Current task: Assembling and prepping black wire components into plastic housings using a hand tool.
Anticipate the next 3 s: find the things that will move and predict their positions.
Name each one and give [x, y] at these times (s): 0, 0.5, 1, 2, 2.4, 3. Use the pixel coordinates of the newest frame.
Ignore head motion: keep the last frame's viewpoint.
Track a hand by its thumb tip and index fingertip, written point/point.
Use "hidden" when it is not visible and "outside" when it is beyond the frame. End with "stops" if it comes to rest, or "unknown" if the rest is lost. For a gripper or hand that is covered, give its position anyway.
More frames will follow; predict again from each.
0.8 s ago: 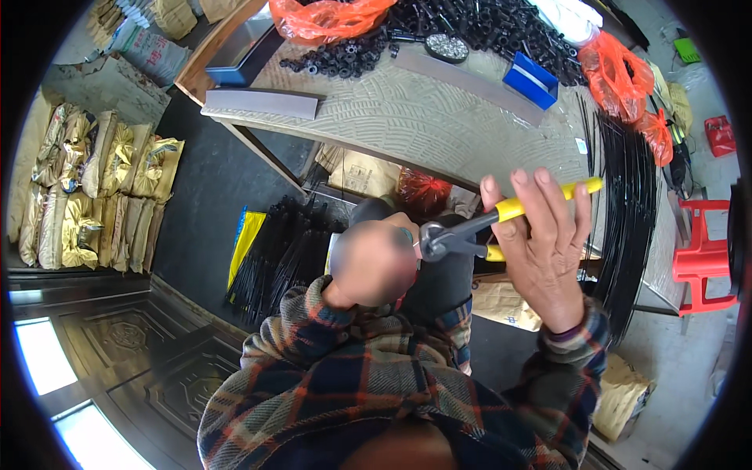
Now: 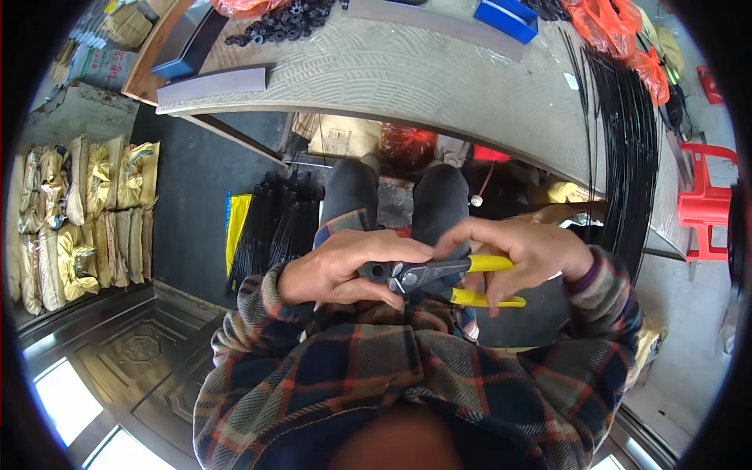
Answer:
yellow-handled pliers: [454, 280] [469, 233] [460, 269] [457, 234] [448, 179] outside
black cylindrical plastic housing assembly: [376, 271] [394, 253] [400, 260] [387, 231] [364, 195] [358, 189]
left hand: [393, 315]/[422, 244] [431, 295]/[435, 223] [413, 309]/[447, 245] [407, 265]/[416, 208] [362, 200]/[387, 169] [358, 194]/[383, 176]
right hand: [489, 314]/[462, 267] [507, 229]/[493, 201] [494, 303]/[480, 251] [474, 244]/[472, 222] [431, 205]/[428, 197] [415, 1]/outside

